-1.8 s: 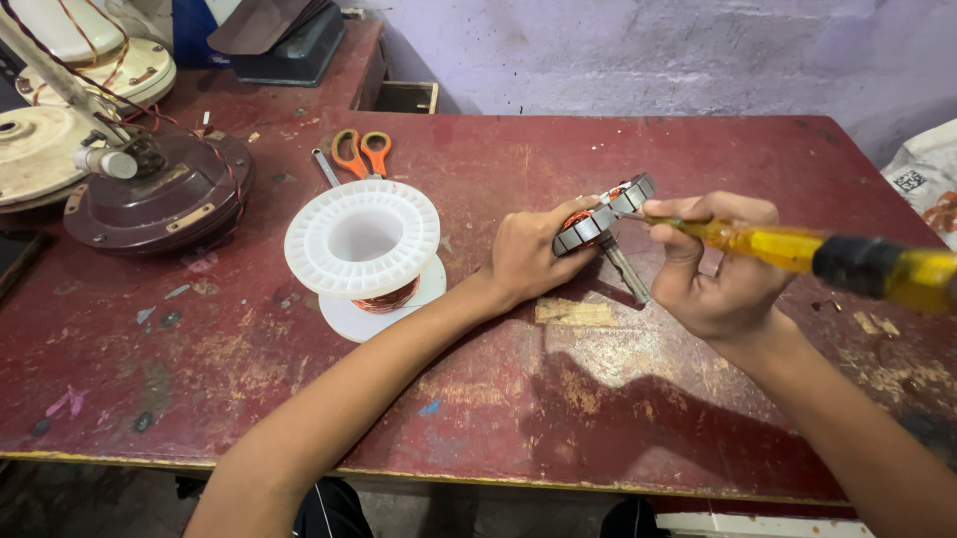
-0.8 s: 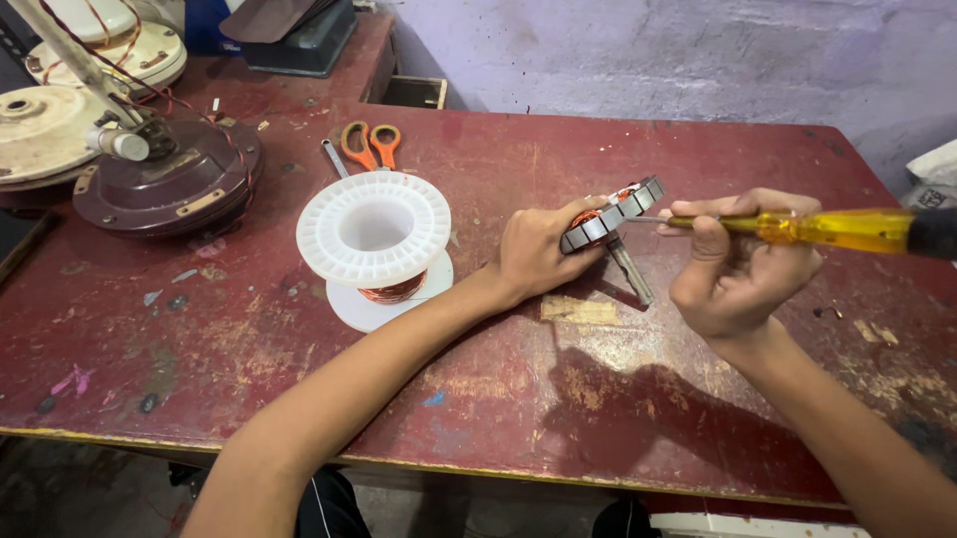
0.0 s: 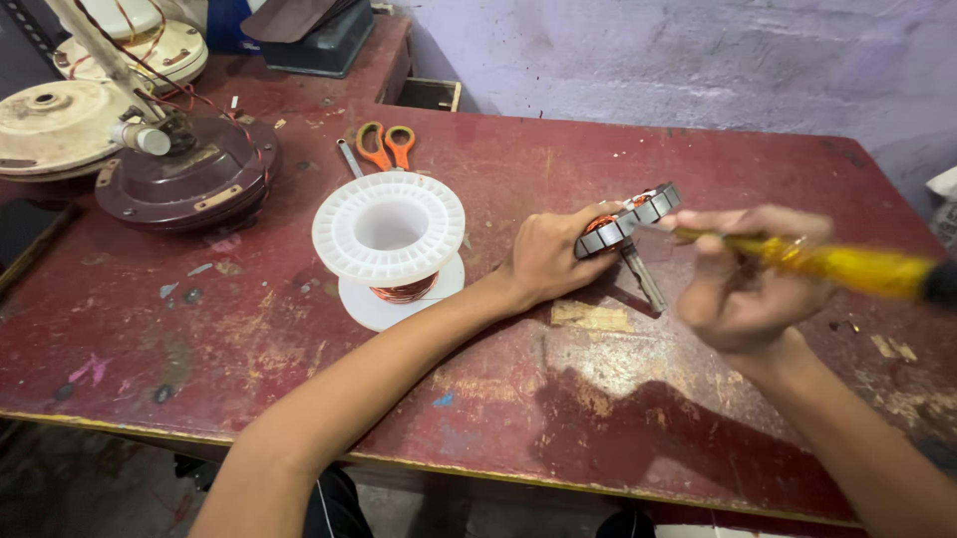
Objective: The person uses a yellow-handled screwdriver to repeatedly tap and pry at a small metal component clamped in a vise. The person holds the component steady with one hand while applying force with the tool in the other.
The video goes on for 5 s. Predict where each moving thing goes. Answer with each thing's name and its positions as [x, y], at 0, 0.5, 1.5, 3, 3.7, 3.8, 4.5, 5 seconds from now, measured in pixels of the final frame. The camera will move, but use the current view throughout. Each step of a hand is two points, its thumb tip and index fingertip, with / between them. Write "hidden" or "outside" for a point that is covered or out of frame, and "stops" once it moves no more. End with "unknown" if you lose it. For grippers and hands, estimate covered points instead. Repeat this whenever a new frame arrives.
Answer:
yellow-handled screwdriver: [785, 256] [793, 220] [803, 224] [841, 187] [861, 145] [789, 207] [825, 192] [842, 177]
right hand: [713, 225]/[734, 219] [715, 194]/[733, 199] [727, 207]/[721, 206] [759, 173]/[744, 179] [771, 147]/[750, 161] [728, 182]/[714, 185] [753, 180]/[736, 189] [761, 174]/[739, 182]

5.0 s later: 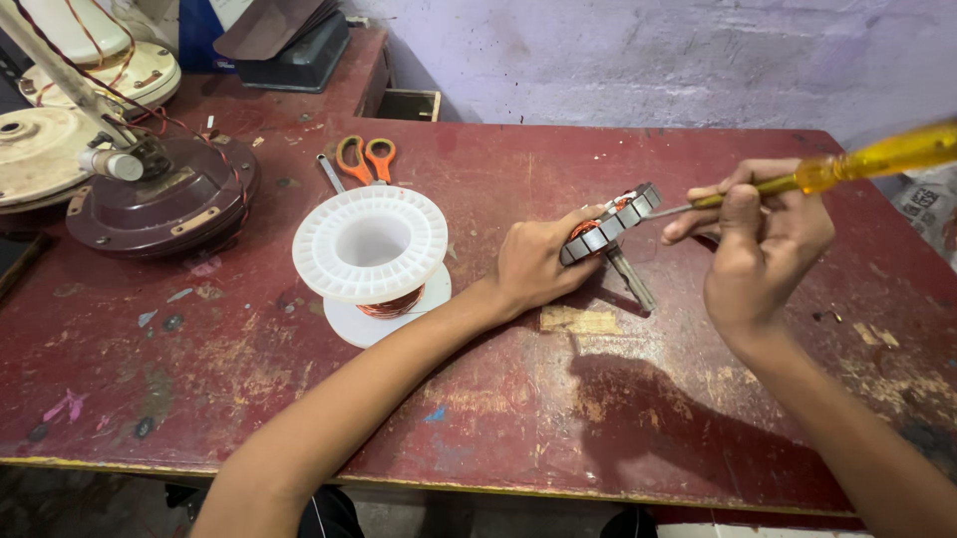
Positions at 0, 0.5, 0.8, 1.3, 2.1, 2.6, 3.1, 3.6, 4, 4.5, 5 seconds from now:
yellow-handled screwdriver: [816, 175] [742, 263] [835, 232] [809, 180] [795, 202] [781, 194] [723, 250] [818, 171] [807, 175] [819, 193] [812, 176]
left hand: [600, 257]/[601, 208] [604, 265]/[601, 199] [625, 251]/[628, 198] [623, 251]/[624, 199] [618, 248]/[622, 197] [624, 246]/[623, 196] stops
right hand: [738, 175]/[718, 183] [679, 246]/[674, 243] [746, 210]/[730, 208] [737, 175]/[722, 181] [726, 187]/[709, 192] [708, 186]/[697, 190] [699, 205]/[682, 207] [735, 178]/[725, 183] [717, 179]/[705, 186] [745, 176]/[728, 185] [738, 175]/[723, 185]

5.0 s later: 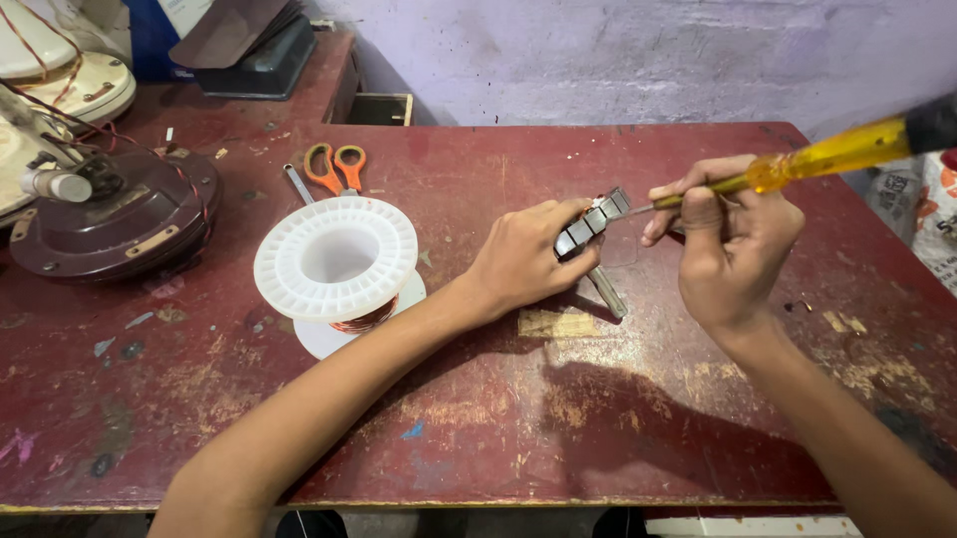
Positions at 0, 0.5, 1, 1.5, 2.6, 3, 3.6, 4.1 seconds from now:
yellow-handled screwdriver: [769, 173] [780, 153] [827, 130] [790, 137] [813, 151] [791, 142] [737, 215] [787, 156]
left hand: [594, 247]/[594, 198] [593, 245]/[589, 201] [593, 251]/[586, 212] [591, 252]/[581, 220] [591, 249]/[578, 222] [593, 250]/[579, 219] [594, 251]/[582, 216] [592, 253]/[576, 225]
right hand: [697, 174]/[684, 184] [700, 171]/[680, 184] [756, 126]/[732, 141] [716, 146]/[698, 160] [733, 157]/[716, 174] [715, 154]/[699, 169] [689, 191]/[673, 198] [716, 160]/[700, 172]

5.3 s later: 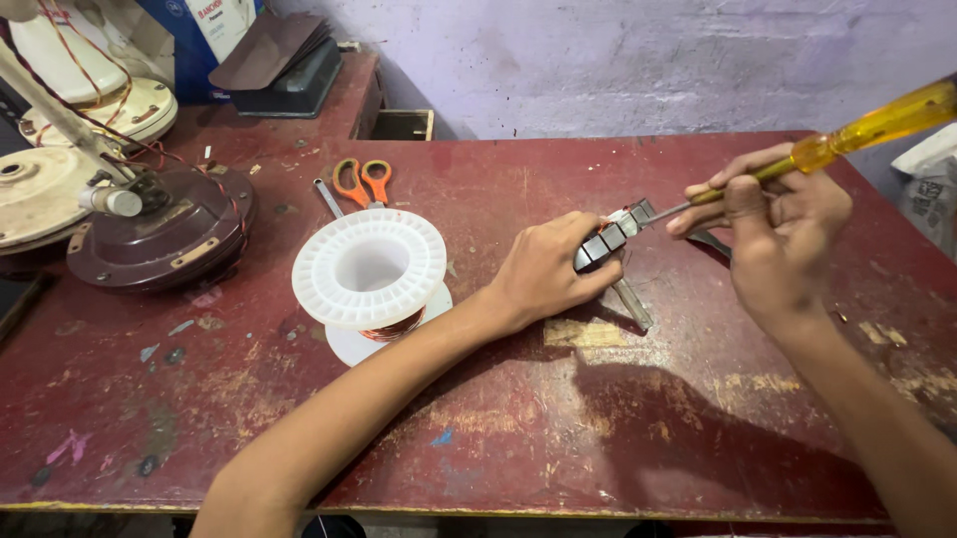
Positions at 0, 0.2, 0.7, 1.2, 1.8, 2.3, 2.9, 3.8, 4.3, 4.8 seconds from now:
yellow-handled screwdriver: [813, 154] [801, 164] [797, 193] [830, 154] [821, 140] [812, 159] [830, 161] [746, 237] [812, 172] [827, 171]
right hand: [743, 158]/[724, 175] [724, 169]/[711, 183] [737, 175]/[716, 185] [753, 160]/[731, 166] [747, 158]/[728, 171] [733, 177]/[713, 187] [748, 164]/[734, 174] [709, 199]/[687, 215] [735, 176]/[719, 188] [753, 183]/[726, 199]

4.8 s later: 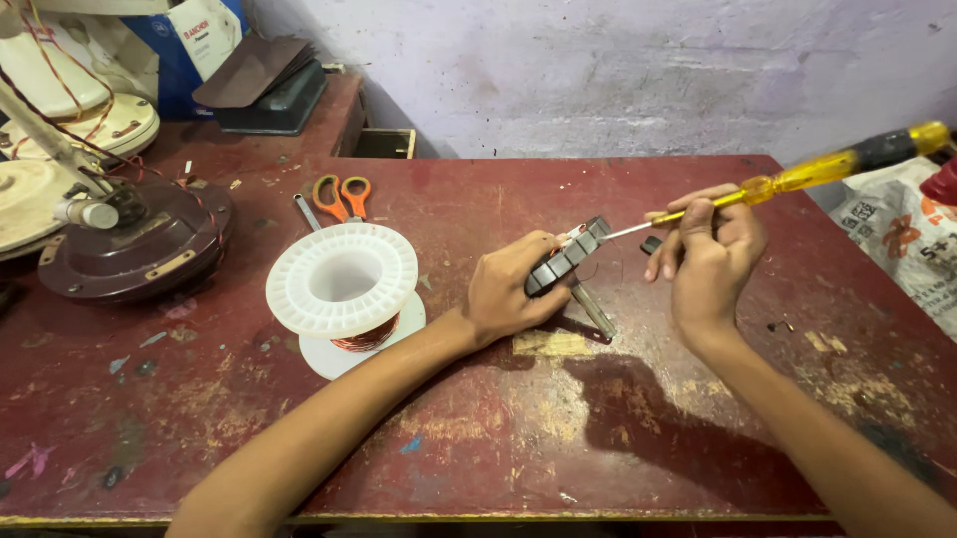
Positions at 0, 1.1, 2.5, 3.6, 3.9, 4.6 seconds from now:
yellow-handled screwdriver: [758, 190] [742, 193] [715, 218] [768, 180] [740, 207] [663, 271]
metal fan stator with copper windings and shaft: [568, 257] [581, 247] stops
left hand: [566, 282]/[563, 248] [581, 270]/[572, 235] [586, 268]/[579, 226] [589, 266]/[583, 226] [587, 264]/[578, 228] [582, 272]/[573, 228]
right hand: [696, 200]/[674, 214] [674, 196]/[660, 205] [658, 209]/[643, 217] [702, 176]/[683, 192] [673, 205]/[664, 216] [627, 252]/[617, 255]

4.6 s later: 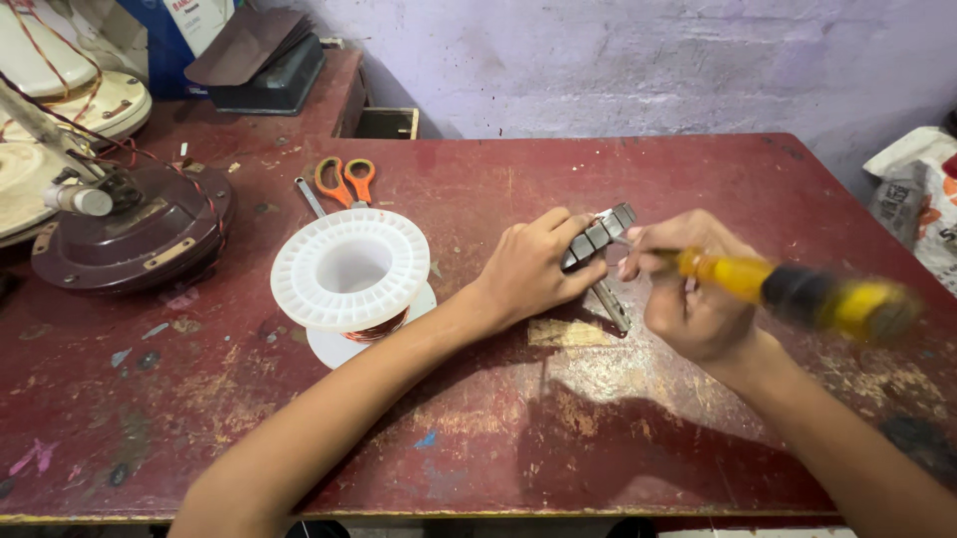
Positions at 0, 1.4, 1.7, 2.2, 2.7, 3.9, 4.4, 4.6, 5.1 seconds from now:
yellow-handled screwdriver: [698, 265] [787, 159] [752, 234] [700, 235] [786, 175] [815, 178] [795, 143] [790, 172] [792, 155]
right hand: [658, 244]/[647, 248] [714, 174]/[686, 193] [691, 219]/[670, 224] [661, 213]/[649, 216] [712, 178]/[692, 185] [697, 155]/[712, 212] [678, 152]/[707, 195] [669, 161]/[693, 220] [675, 150]/[707, 195]

